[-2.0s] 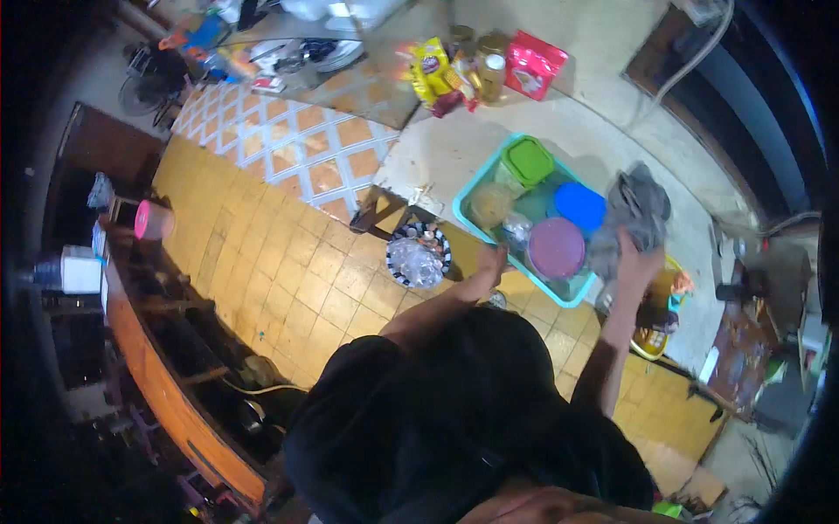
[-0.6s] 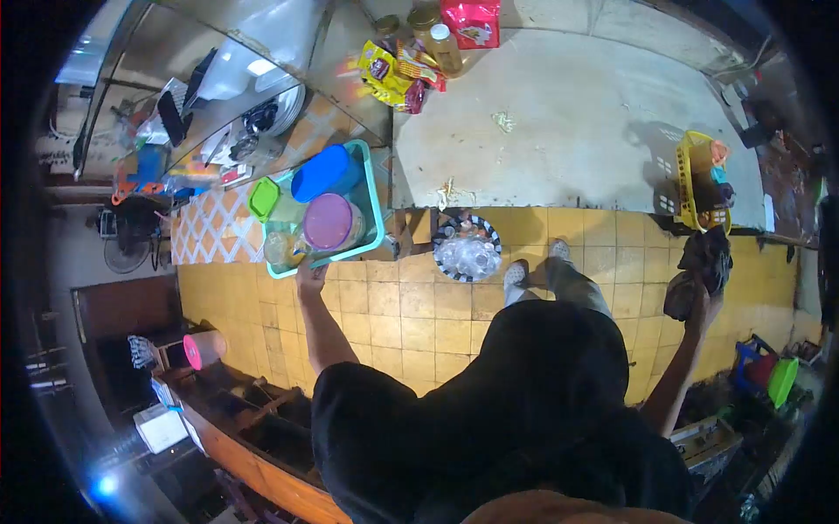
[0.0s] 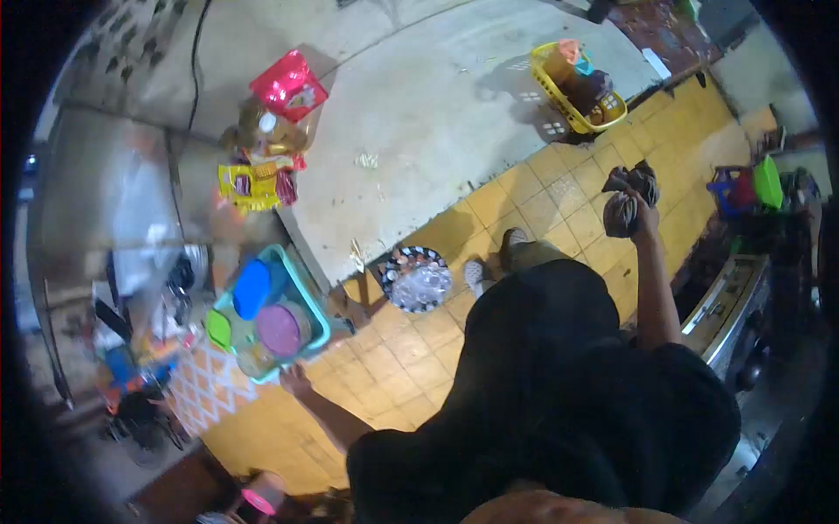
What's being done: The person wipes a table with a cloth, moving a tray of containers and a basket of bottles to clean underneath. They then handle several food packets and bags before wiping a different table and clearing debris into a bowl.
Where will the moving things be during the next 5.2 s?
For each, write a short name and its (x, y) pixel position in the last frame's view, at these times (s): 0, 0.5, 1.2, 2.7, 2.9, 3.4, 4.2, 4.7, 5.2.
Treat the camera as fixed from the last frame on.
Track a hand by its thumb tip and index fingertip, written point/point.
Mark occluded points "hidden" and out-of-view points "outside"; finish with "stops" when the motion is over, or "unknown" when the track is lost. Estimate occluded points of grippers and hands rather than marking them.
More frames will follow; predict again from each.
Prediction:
grey cloth: (629, 198) (664, 196) (642, 51) outside outside (637, 31) (593, 10) (605, 6) (620, 16)
dark glass bottle: hidden (599, 5) (599, 5) outside outside outside stops
left hand: (280, 362)/(280, 358) (458, 227)/(453, 226) (602, 120)/(593, 124) outside outside outside (618, 28)/(606, 25) outside outside
right hand: (632, 186)/(634, 183) (677, 179)/(674, 180) (634, 50)/(644, 45) outside (595, 2)/outside (642, 40)/(639, 30) (594, 19)/(588, 9) (606, 8)/(602, 2) (619, 16)/(616, 10)

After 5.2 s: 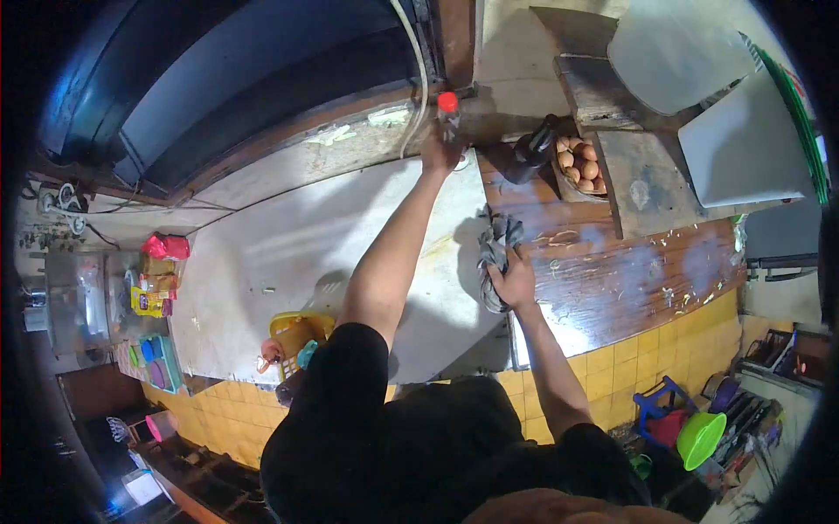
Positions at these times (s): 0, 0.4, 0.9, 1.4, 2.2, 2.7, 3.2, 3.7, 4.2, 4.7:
grey cloth: (498, 259) (468, 212) (350, 256) (369, 257) (381, 298) (306, 303) (426, 320) (405, 328) (460, 240) (462, 215)
yellow basket of squeeze bottles: (299, 351) (299, 351) (299, 351) (303, 366) (280, 437) (291, 438) (284, 428) (286, 419) (310, 387) (317, 374)
left hand: (470, 131)/(449, 119) (411, 223)/(381, 200) (336, 420)/(348, 426) (341, 402)/(331, 392) (322, 469)/(322, 460) (324, 466)/(324, 461) (306, 460)/(300, 452) (305, 455)/(301, 446) (318, 434)/(314, 423) (328, 425)/(318, 415)
right hand: (491, 263)/(507, 241) (455, 228)/(473, 201) (364, 257)/(358, 237) (361, 274)/(364, 252) (365, 315)/(377, 290) (318, 305)/(315, 288) (408, 338)/(419, 316) (412, 348)/(407, 326) (463, 262)/(465, 237) (466, 230)/(470, 205)

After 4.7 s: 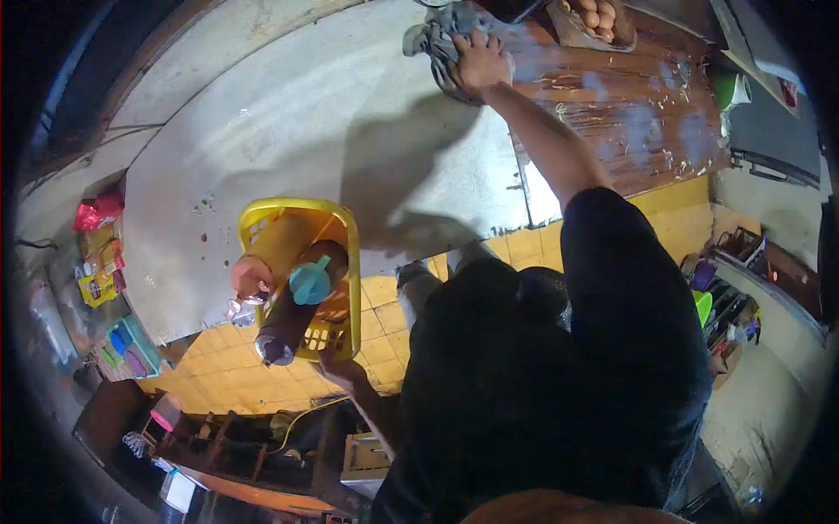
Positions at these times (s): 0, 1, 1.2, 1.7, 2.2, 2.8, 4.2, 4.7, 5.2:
grey cloth: (454, 48) (384, 83) (444, 36) (423, 31) (372, 27) (342, 35) hidden (456, 89) (452, 50)
yellow basket of squeeze bottles: (299, 279) (326, 282) (316, 281) (325, 278) (330, 281) (332, 284) (351, 225) (368, 206) (375, 207)
left hand: (326, 343)/(311, 335) (355, 344)/(340, 337) (347, 344)/(336, 337) (352, 348)/(337, 339) (358, 346)/(350, 336) (365, 345)/(341, 340) (358, 305)/(333, 289) (373, 289)/(350, 274) (382, 288)/(361, 274)
right hand: (459, 66)/(462, 38) (402, 94)/(395, 66) (439, 52)/(444, 29) (414, 48)/(415, 22) (364, 40)/(363, 16) (347, 45)/(344, 24) (395, 200)/(387, 173) (457, 107)/(456, 79) (452, 67)/(460, 41)

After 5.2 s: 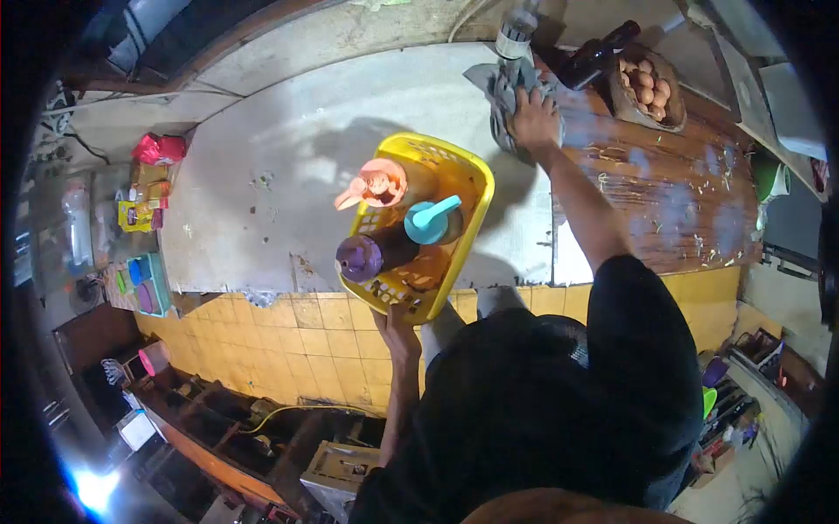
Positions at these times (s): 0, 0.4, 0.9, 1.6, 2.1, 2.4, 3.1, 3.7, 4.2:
grey cloth: (516, 105) (524, 155) (567, 247) (438, 289) (409, 212) (302, 231) (186, 235) (189, 272) (185, 237)
yellow basket of squeeze bottles: (417, 227) (424, 220) (478, 204) (493, 194) stops
left hand: (403, 302)/(388, 285) (409, 292)/(394, 275) (463, 259)/(446, 245) (304, 366)/(305, 356) (340, 425)/(346, 426) (278, 396)/(278, 392) (195, 352)/(200, 346) (178, 348)/(184, 340) (208, 374)/(213, 371)
right hand: (513, 120)/(525, 98) (521, 168)/(528, 143) (552, 256)/(567, 236) (424, 327)/(420, 300) (367, 241)/(388, 216) (266, 252)/(271, 235) (172, 259)/(165, 245) (178, 299)/(168, 287) (159, 252)/(159, 237)

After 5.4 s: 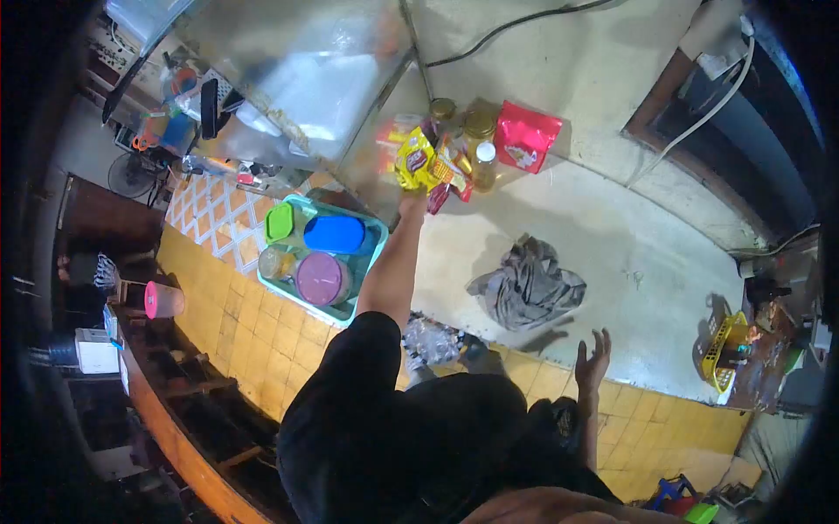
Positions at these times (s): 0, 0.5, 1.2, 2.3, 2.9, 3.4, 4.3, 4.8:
yellow and red food packet: (419, 165) (404, 221) (261, 447) (171, 403) (138, 382) (120, 350) (115, 360) (123, 367)
left hand: (428, 184)/(418, 179) (396, 240)/(393, 239) (267, 462)/(253, 458) (171, 415)/(169, 411) (135, 385)/(135, 382) (118, 356)/(118, 351) (114, 366)/(113, 363) (125, 372)/(124, 372)
right hand: (582, 338)/(595, 326) (533, 299)/(536, 280) (263, 439)/(249, 416) (166, 392)/(162, 387) (132, 371)/(132, 370) (116, 339)/(116, 341) (114, 354)/(113, 356) (121, 365)/(121, 367)

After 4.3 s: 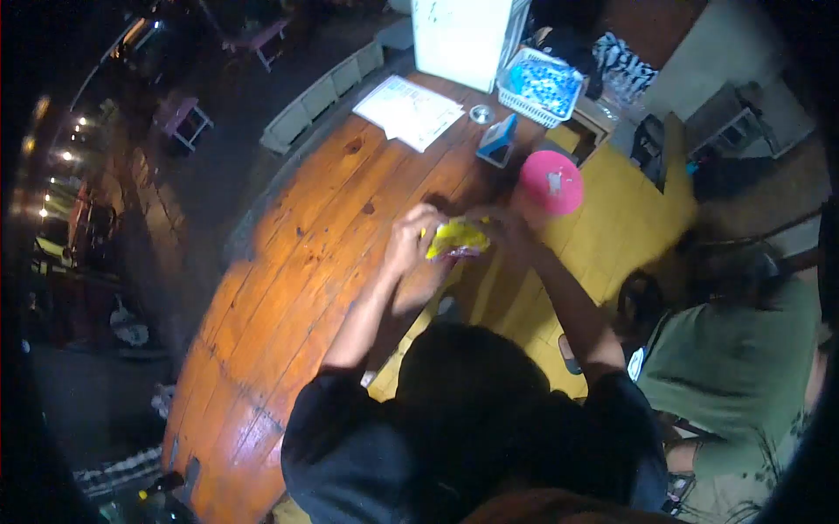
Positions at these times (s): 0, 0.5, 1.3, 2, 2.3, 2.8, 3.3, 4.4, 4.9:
yellow and red food packet: (458, 240) (427, 212) (434, 216) (437, 213) (443, 201) (426, 224) (428, 220) (426, 226) (438, 352)
left hand: (435, 223)/(444, 217) (410, 208)/(410, 203) (419, 213)/(419, 202) (430, 219)/(424, 199) (448, 199)/(436, 195) (433, 224)/(418, 224) (430, 221)/(418, 220) (430, 227)/(421, 232) (441, 359)/(428, 373)
right hand: (477, 224)/(470, 214) (436, 190)/(428, 185) (440, 198)/(422, 195) (446, 201)/(438, 199) (526, 83)/(523, 76) (536, 67)/(535, 66) (539, 59)/(533, 59) (539, 40)/(539, 41) (479, 113)/(473, 112)

